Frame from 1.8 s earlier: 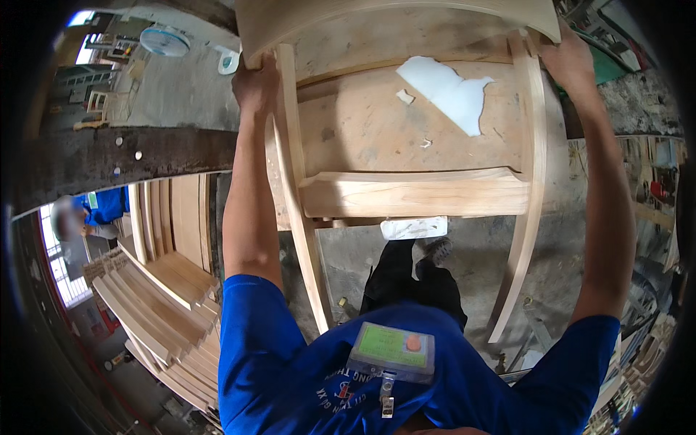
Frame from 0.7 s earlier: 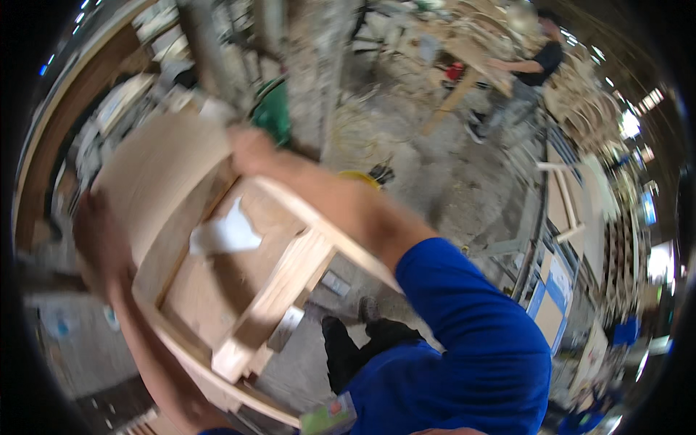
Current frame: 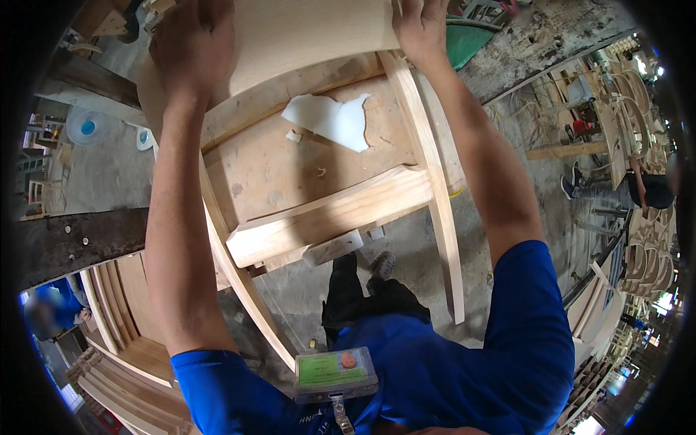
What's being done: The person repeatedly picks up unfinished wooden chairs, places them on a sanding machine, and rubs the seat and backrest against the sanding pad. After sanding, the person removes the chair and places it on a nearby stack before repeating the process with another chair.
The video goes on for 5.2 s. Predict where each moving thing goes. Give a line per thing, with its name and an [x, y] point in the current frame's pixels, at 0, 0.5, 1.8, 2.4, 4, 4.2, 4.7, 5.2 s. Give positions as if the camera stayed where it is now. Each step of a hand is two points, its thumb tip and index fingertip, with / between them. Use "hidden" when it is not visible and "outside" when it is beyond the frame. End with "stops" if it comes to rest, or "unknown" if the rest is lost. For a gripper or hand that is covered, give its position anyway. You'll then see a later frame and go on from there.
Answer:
wooden chair frame with curved backrest: [329, 215] [327, 218] [329, 171] [293, 127] [252, 79] [267, 73] [268, 75] [254, 73]
left hand: outside [214, 10]/outside [281, 311]/[287, 310] [245, 274]/[251, 275] [201, 223]/[210, 218] [199, 222]/[205, 214] [197, 226]/[204, 224] [193, 227]/[203, 224]
right hand: outside outside [474, 236]/[474, 230] [455, 201]/[454, 193] [410, 149]/[419, 146] [412, 152]/[419, 147] [413, 152]/[420, 148] [423, 148]/[431, 144]

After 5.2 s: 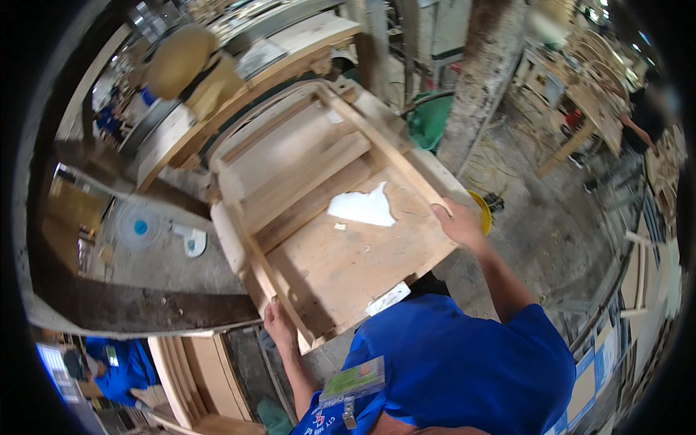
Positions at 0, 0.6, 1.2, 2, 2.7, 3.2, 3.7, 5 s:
left hand: [273, 301]/[281, 299] [283, 307]/[295, 307] [288, 313]/[308, 316] [284, 315]/[305, 314] [284, 317]/[305, 315] [285, 317]/[306, 317] [287, 317]/[307, 317] [275, 317]/[305, 314]
right hand: [435, 207]/[442, 202] [434, 211]/[438, 206] [435, 211]/[438, 205] [433, 214]/[435, 207] [434, 213]/[435, 207] [433, 214]/[432, 216] [433, 214]/[431, 218] [437, 215]/[428, 224]

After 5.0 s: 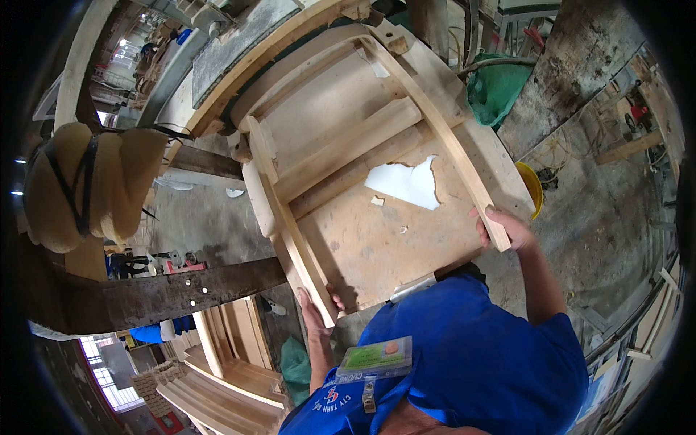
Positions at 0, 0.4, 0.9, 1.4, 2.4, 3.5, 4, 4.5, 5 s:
wooden chair frame with curved backrest: [348, 148] [347, 148] [345, 146] [342, 149] [350, 182] [391, 230] [433, 292] [535, 351] [649, 316]
left hand: [299, 288]/[330, 286] [306, 288]/[327, 291] [307, 286]/[327, 290] [312, 279]/[333, 280] [299, 312]/[321, 311] [303, 275]/[322, 265] [373, 305]/[381, 286] [453, 364]/[452, 336] [605, 353]/[608, 316]
right hand: [486, 210]/[475, 214] [484, 207]/[477, 215] [484, 208]/[478, 215] [483, 203]/[474, 208] [493, 251]/[484, 255] [470, 270]/[481, 261] [499, 322]/[507, 307] [547, 388]/[555, 379] [594, 375]/[593, 372]

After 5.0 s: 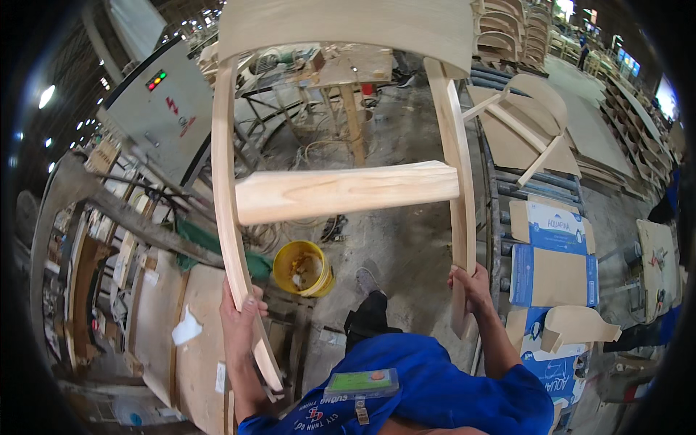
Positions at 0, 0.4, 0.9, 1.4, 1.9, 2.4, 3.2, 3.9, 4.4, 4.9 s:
wooden chair frame with curved backrest: [346, 191] [352, 107] [334, 74] [331, 58] [335, 50] [338, 54] stops
left hand: [248, 293]/[243, 276] [279, 192]/[273, 177] [280, 133]/[278, 128] [291, 96]/[291, 96] [301, 81]/[301, 82] [307, 84]/[306, 86] [304, 90]/[300, 90] [343, 84]/[341, 87] [357, 98]/[354, 102] [331, 127]/[328, 137]
right hand: [453, 268]/[455, 267] [440, 189]/[442, 192] [413, 135]/[416, 139] [388, 96]/[391, 100] [377, 78]/[381, 81] [375, 80]/[378, 82] [375, 79]/[378, 79] [373, 80]/[378, 80] [374, 83]/[381, 83] [376, 80]/[384, 81]

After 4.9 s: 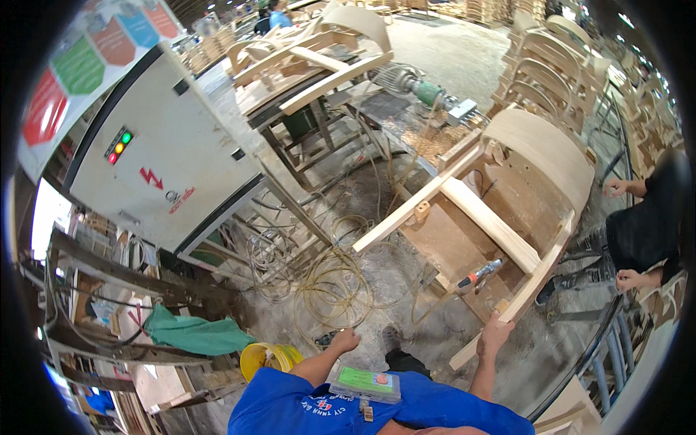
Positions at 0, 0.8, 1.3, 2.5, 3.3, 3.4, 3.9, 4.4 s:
H-shaped wooden chair leg frame: hidden [121, 411] [121, 411] [121, 411] [118, 418] [117, 415] [116, 416] [97, 415]
left hand: [367, 334]/[358, 335] outside outside outside [138, 434]/outside stops
right hand: [497, 312]/[508, 314] [387, 390]/[394, 391] [286, 387]/[291, 390] [210, 426]/[213, 426] [117, 382]/[116, 374] [122, 383]/[120, 374] [122, 383]/[124, 379] [116, 389]/[119, 387]

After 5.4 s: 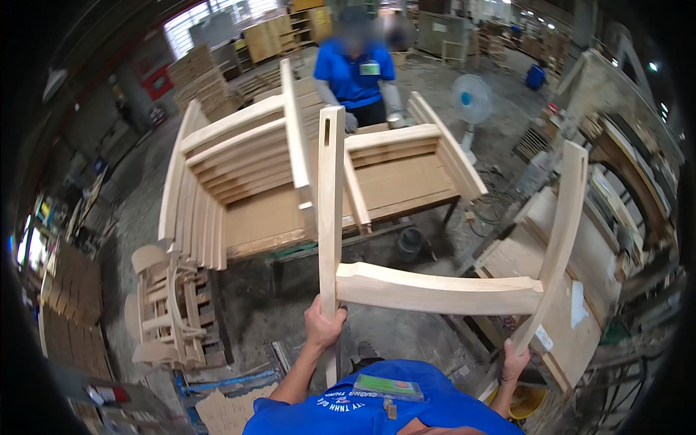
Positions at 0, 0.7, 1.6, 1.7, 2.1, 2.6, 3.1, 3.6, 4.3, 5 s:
H-shaped wooden chair leg frame: [437, 291] [536, 362] [562, 323] [560, 323] [562, 326] [565, 362] [562, 408] stops
curved wooden backrest panel: outside outside outside outside outside outside outside hidden hidden [608, 317]
left hand: [343, 309]/[336, 298] [462, 344]/[456, 336] [500, 297]/[502, 273] [495, 299]/[497, 275] [488, 300]/[490, 281] [516, 317]/[524, 296] [471, 431]/[480, 430] outside outside [564, 278]/[585, 258]
right hand: [509, 339]/[512, 340] [520, 423]/[519, 423] [533, 396]/[535, 396] [528, 398]/[531, 398] [525, 403]/[525, 410] outside outside unknown

